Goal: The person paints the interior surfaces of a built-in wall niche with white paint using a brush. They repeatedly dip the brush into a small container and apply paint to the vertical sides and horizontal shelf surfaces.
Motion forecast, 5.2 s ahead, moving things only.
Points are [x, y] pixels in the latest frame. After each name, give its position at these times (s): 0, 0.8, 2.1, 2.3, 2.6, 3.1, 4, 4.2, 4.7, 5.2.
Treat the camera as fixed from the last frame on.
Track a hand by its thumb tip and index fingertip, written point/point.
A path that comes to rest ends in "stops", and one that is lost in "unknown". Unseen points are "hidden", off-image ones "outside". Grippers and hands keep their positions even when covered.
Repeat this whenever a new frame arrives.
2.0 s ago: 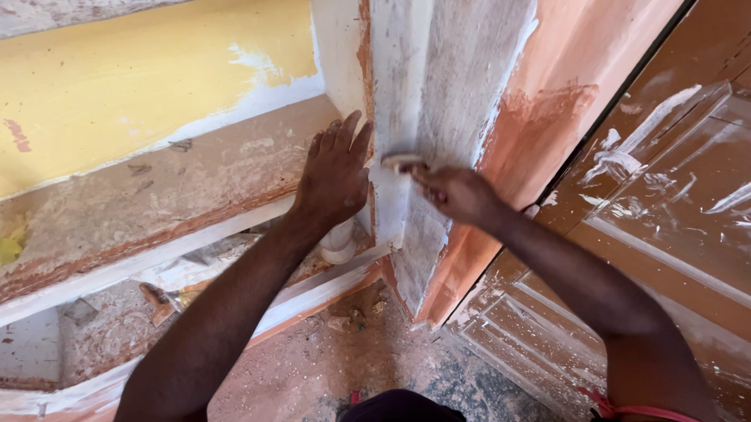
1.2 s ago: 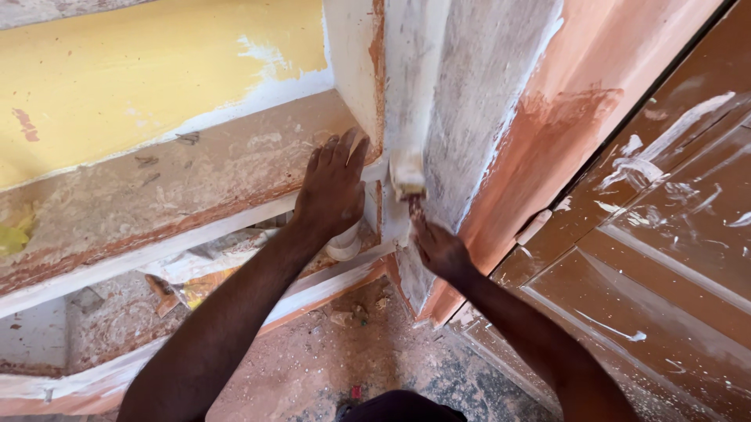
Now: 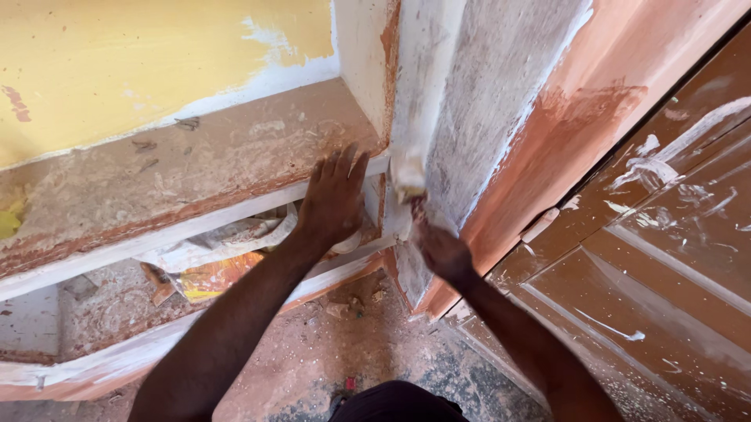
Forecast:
paintbrush with dark red handle: [413, 196] [407, 211] [415, 216] [421, 206] [421, 202] [421, 206] [419, 218] [407, 222] [412, 220] [412, 228]
left hand: [359, 195]/[360, 151] [347, 220]/[349, 175] [367, 255]/[364, 214] [372, 255]/[367, 214] [375, 256]/[369, 215] [379, 259]/[371, 220] [376, 260]/[369, 220] [382, 259]/[373, 222] [384, 265]/[374, 224] [385, 268]/[375, 229]
right hand: [416, 239]/[417, 220] [408, 247]/[411, 228] [445, 222]/[434, 222] [452, 222]/[440, 223] [450, 220]/[437, 218] [451, 227]/[440, 218] [445, 244]/[436, 232] [430, 236]/[423, 228] [429, 243]/[428, 229] [424, 253]/[425, 238]

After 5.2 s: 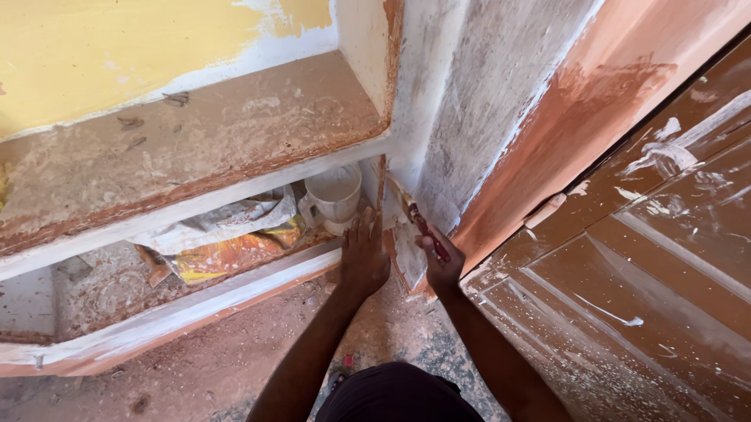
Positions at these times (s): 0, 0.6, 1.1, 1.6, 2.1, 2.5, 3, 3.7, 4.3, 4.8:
paintbrush with dark red handle: [413, 212] [416, 213] [413, 212] [417, 185] [395, 227] [381, 213] [331, 195] [330, 188] [330, 185] [352, 190]
left hand: [385, 252]/[375, 212] [387, 259]/[378, 220] [384, 261]/[374, 223] [382, 264]/[371, 225] [388, 264]/[374, 225] [365, 260]/[340, 228] [329, 240]/[312, 205] [324, 237]/[311, 197] stops
right hand: [425, 237]/[426, 222] [426, 240]/[428, 225] [424, 242]/[428, 227] [430, 213]/[434, 196] [395, 254]/[396, 236] [391, 246]/[393, 228] [343, 206]/[334, 191] [326, 184]/[334, 182] [327, 181]/[335, 175] [365, 209]/[363, 193]

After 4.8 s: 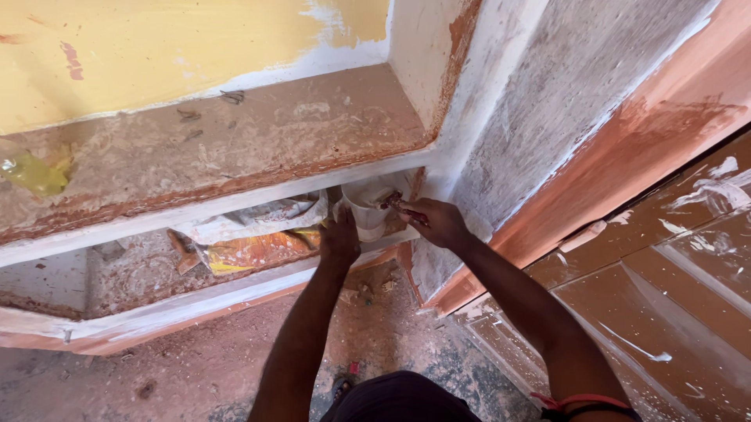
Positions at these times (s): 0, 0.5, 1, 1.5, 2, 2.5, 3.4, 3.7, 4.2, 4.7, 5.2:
paintbrush with dark red handle: [392, 199] [410, 206] [401, 192] [400, 198] [418, 208] [422, 203] [401, 206] [408, 218] [430, 214] [451, 197] [340, 237]
left hand: [354, 240]/[348, 204] [355, 236]/[346, 203] [357, 240]/[347, 203] [356, 239]/[346, 203] [357, 240]/[346, 205] [356, 240]/[346, 205] [357, 243]/[346, 205] [357, 242]/[346, 206] [355, 243]/[347, 206] [346, 208]/[348, 191] [341, 171]/[338, 147]
right hand: [404, 219]/[402, 203] [428, 224]/[427, 208] [431, 192]/[427, 189] [430, 201]/[424, 209] [449, 214]/[445, 222] [454, 208]/[450, 216] [419, 232]/[413, 213] [429, 241]/[418, 229] [456, 245]/[455, 229] [460, 239]/[465, 227] [361, 273]/[363, 252]

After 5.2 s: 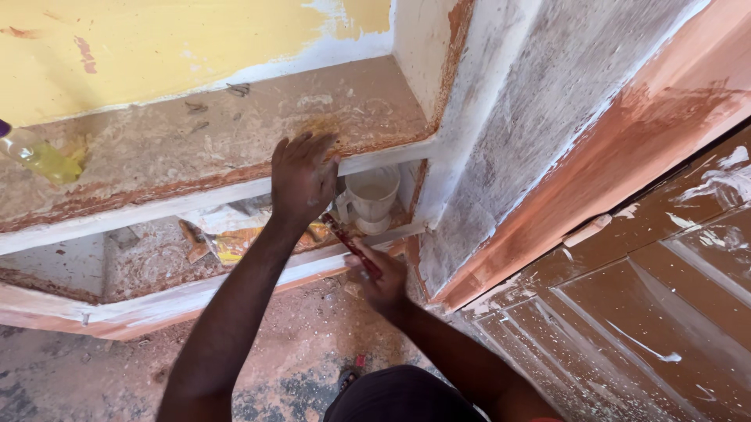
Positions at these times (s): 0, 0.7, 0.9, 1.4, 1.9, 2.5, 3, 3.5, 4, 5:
paintbrush with dark red handle: [334, 226] [482, 191] [433, 188] [349, 209] [471, 179] [457, 194] [546, 57] [466, 150] [492, 146] [484, 149]
left hand: [335, 160]/[333, 137] [334, 158]/[323, 157] [334, 154]/[322, 146] [322, 138]/[310, 133] [325, 154]/[313, 141] [328, 159]/[315, 146] [330, 158]/[314, 145] [329, 160]/[314, 148] [407, 90]/[413, 56] [450, 47]/outside
right hand: [355, 262]/[357, 242] [490, 228]/[492, 215] [436, 228]/[441, 216] [382, 248]/[380, 229] [487, 223]/[489, 210] [472, 229]/[472, 221] [539, 148]/[546, 134] [458, 200]/[469, 184] [509, 178]/[509, 164] [488, 201]/[494, 177]

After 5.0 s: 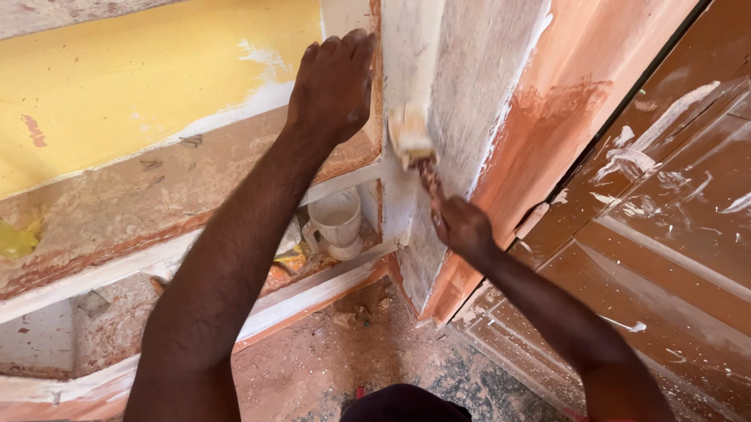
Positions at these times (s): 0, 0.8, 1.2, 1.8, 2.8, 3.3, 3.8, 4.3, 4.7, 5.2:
paintbrush with dark red handle: [421, 161] [445, 54] [413, 192] [364, 227] [334, 208] [344, 211] [341, 217] [331, 227] [326, 227] [306, 224]
left hand: [366, 76]/[367, 36] [361, 114]/[361, 78] [350, 188]/[351, 160] [377, 265]/[372, 239] [338, 206]/[334, 204] [340, 202]/[335, 195] [340, 220]/[338, 214] [334, 235]/[330, 224] [326, 235]/[320, 225] [292, 231]/[292, 229]
right hand: [434, 207]/[435, 184] [468, 122]/[470, 103] [424, 232]/[425, 215] [396, 250]/[384, 244] [378, 279]/[374, 288] [403, 296]/[400, 302] [402, 293]/[398, 296] [396, 295]/[392, 299] [399, 296]/[395, 300] [398, 299]/[396, 307]

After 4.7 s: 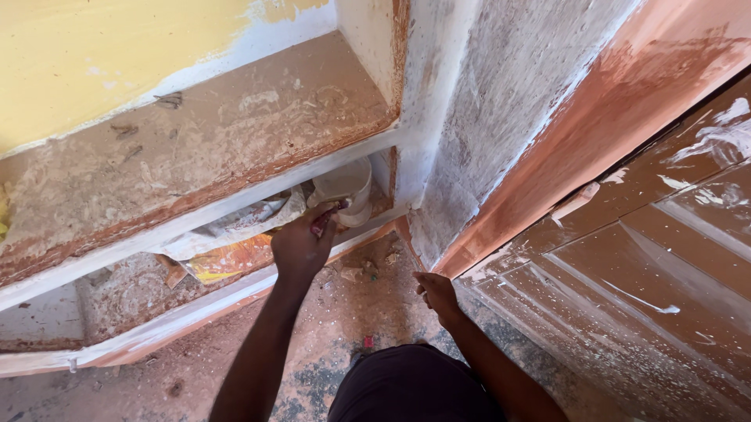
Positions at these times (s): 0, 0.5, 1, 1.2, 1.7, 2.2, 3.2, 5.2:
paintbrush with dark red handle: [337, 207] [313, 202] [313, 208] [306, 211] [300, 207] [305, 210] [309, 216] outside
left hand: [336, 217]/[329, 205] [297, 210]/[298, 207] [289, 223]/[295, 222] [282, 225]/[286, 221] [278, 223]/[284, 218] [286, 217]/[290, 214] [295, 223]/[297, 221] outside
right hand: [415, 272]/[410, 275] [414, 275]/[410, 281] [415, 279]/[412, 288] [416, 278]/[412, 285] [413, 279]/[409, 284] [415, 281]/[412, 284] [410, 278]/[407, 278] outside

